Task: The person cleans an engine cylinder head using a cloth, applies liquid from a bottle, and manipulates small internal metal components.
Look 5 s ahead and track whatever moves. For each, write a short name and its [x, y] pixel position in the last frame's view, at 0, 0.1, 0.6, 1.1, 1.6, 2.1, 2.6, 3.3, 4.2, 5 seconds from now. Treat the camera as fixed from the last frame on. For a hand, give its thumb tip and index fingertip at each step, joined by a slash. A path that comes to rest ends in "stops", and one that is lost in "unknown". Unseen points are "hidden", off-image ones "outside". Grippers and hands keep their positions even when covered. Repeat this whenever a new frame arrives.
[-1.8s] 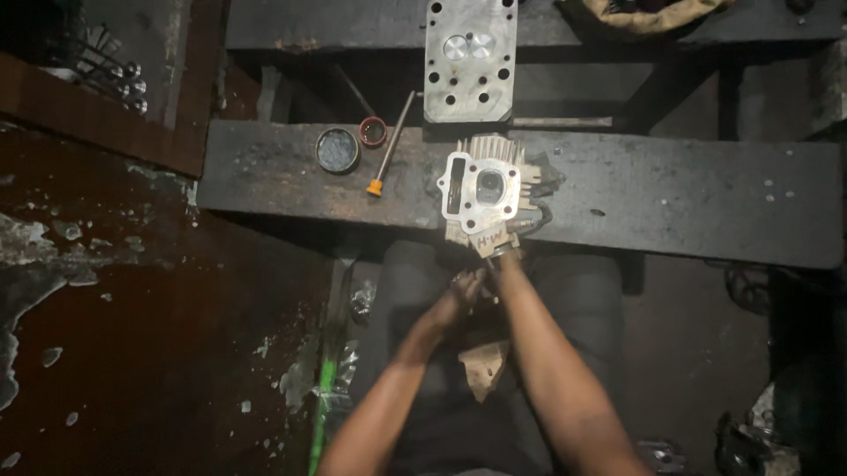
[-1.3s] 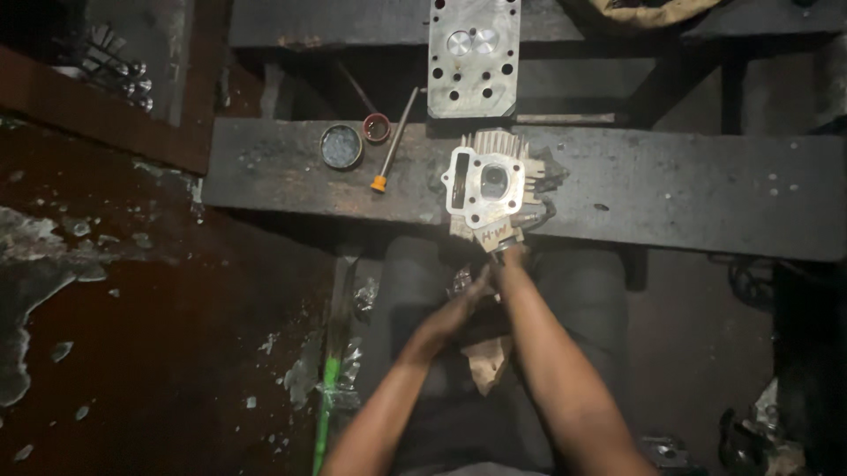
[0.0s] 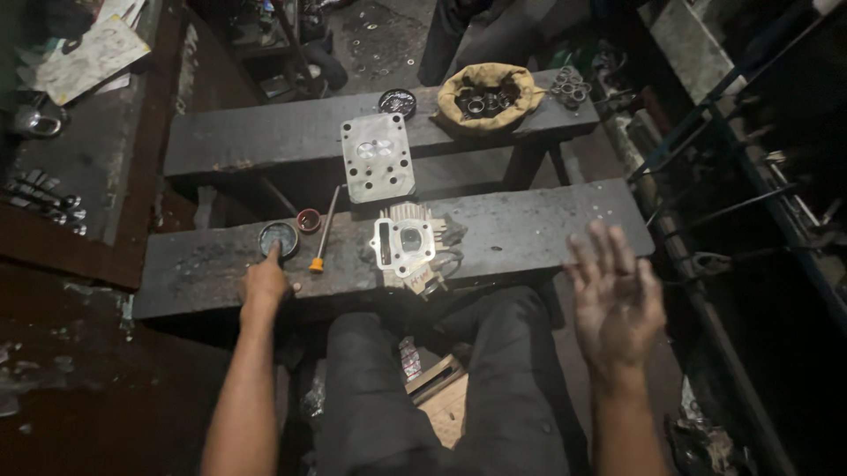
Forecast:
left hand: [296, 288]/[275, 238] [297, 289]/[274, 239] [293, 286]/[274, 243] [295, 285]/[273, 234] [298, 292]/[270, 242] [284, 277]/[274, 243] stops
right hand: [652, 261]/[610, 222] [649, 266]/[601, 230] [751, 239]/[672, 181] outside [587, 274]/[579, 278] [405, 354]/[415, 333] [417, 348]/[426, 338] [413, 325]/[422, 317] [406, 328]/[408, 321] [400, 331]/[396, 324]

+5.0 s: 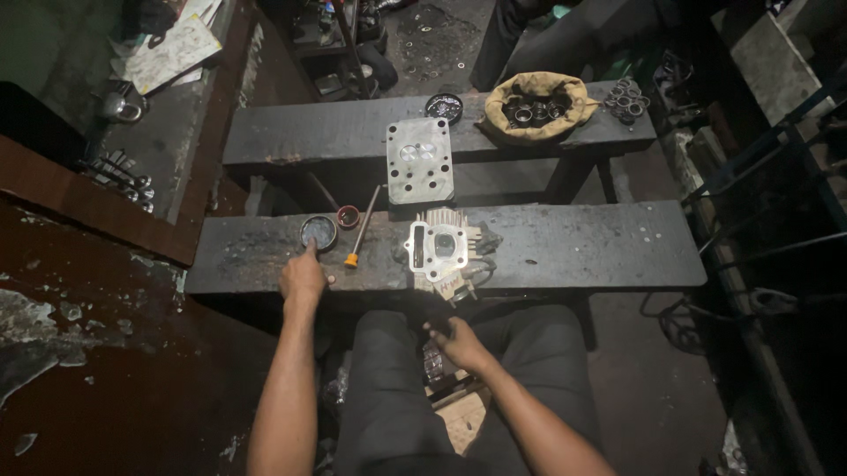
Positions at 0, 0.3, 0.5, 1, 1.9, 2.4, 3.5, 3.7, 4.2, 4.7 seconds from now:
thin metal valve stem: hidden hidden hidden [456, 310] hidden hidden hidden hidden hidden [445, 331]
left hand: [325, 272]/[313, 238] [322, 271]/[313, 238] [318, 268]/[313, 239] [314, 264]/[307, 239] [447, 284]/[433, 256] [448, 285]/[435, 252] [390, 265]/[373, 235] [398, 271]/[398, 243] [404, 259]/[392, 253] [440, 333]/[428, 324]
right hand: [432, 334]/[428, 327] [437, 336]/[433, 330] [441, 336]/[442, 328] [439, 333]/[443, 322] [437, 334]/[446, 330] [440, 328]/[444, 322] [434, 339]/[450, 329] [431, 338]/[449, 336] [438, 334]/[447, 331] [448, 335]/[452, 324]

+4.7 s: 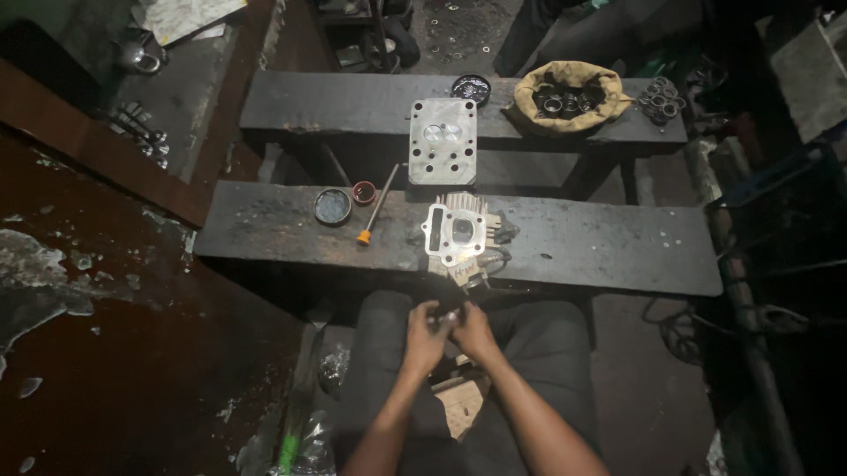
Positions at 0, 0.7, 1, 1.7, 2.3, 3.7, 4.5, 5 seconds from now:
left hand: [445, 317]/[433, 306] [454, 312]/[433, 289] [425, 300]/[405, 280] [441, 304]/[440, 292] [441, 301]/[441, 295] [463, 313]/[461, 314] [449, 314]/[437, 308] [450, 318]/[441, 305]
right hand: [452, 319]/[456, 309] [451, 345]/[460, 317] [442, 328]/[500, 283] [678, 345]/[682, 294] [646, 341]/[649, 289] [723, 392]/[729, 343] [464, 325]/[475, 313] [463, 323]/[464, 311]

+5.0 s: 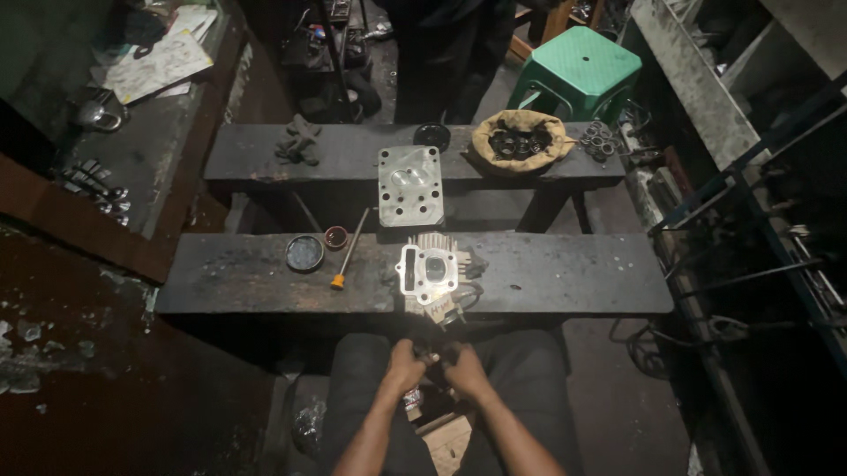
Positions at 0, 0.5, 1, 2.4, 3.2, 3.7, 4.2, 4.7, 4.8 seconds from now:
left hand: [433, 357]/[423, 345] [424, 355]/[418, 339] [411, 348]/[410, 337] [410, 343]/[405, 332] [410, 343]/[402, 339] [412, 345]/[407, 341] [430, 349]/[415, 351] [420, 347]/[410, 347] [423, 346]/[410, 343]
right hand: [446, 361]/[445, 349] [436, 359]/[440, 334] [428, 359]/[441, 334] [426, 357]/[433, 341] [426, 358]/[436, 341] [429, 362]/[436, 337] [423, 380]/[426, 364] [423, 375]/[426, 364] [421, 373]/[424, 362]

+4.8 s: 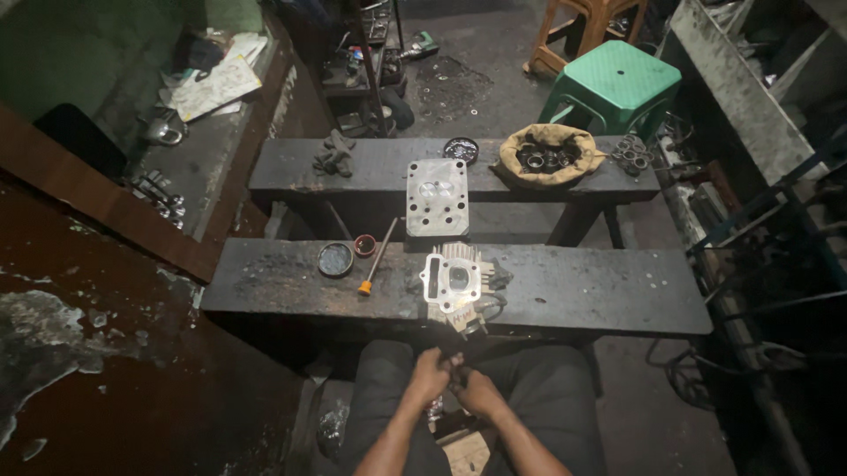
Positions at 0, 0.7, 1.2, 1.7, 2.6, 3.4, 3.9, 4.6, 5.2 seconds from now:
left hand: [457, 358]/[444, 354] [460, 360]/[455, 360] [455, 361]/[451, 357] [459, 364]/[446, 363] [432, 352]/[415, 336] [437, 357]/[444, 356] [433, 362]/[448, 367] [429, 370]/[446, 376] [420, 362]/[434, 364]
right hand: [454, 386]/[457, 375] [453, 386]/[458, 375] [449, 381]/[453, 375] [457, 379]/[463, 360] [462, 379]/[462, 354] [474, 343]/[467, 351] [460, 344]/[452, 336] [448, 357]/[431, 351] [451, 343]/[444, 341]

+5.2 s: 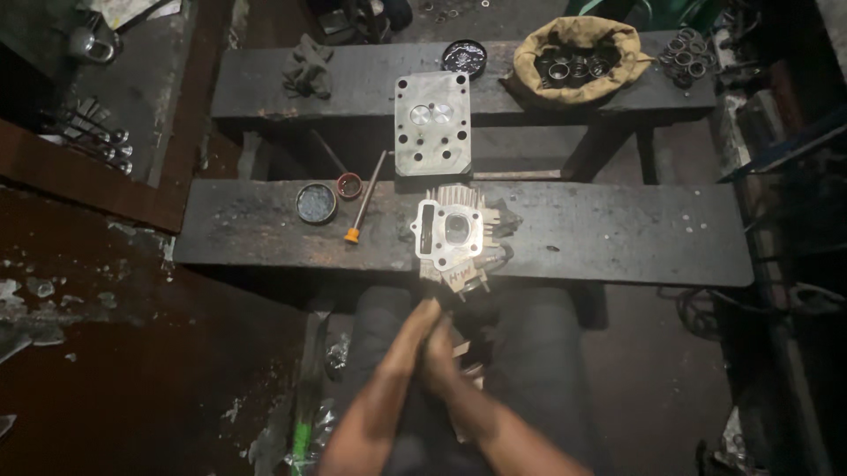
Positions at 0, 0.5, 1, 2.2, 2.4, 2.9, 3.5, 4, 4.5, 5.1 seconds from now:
left hand: [436, 300]/[451, 300] [437, 305]/[454, 312] [436, 311]/[454, 315] [449, 304]/[461, 311] [452, 315]/[464, 320] [448, 309]/[461, 315] [442, 300]/[453, 305] [444, 298]/[455, 303] [457, 337]/[468, 334] [472, 379]/[472, 380]
right hand: [469, 280]/[461, 277] [446, 301]/[438, 294] [450, 290]/[444, 285] [446, 301]/[440, 294] [468, 266]/[461, 263] [442, 293]/[443, 282] [445, 297]/[446, 284] [455, 291]/[453, 285] [430, 311]/[432, 303] [457, 333]/[450, 340]

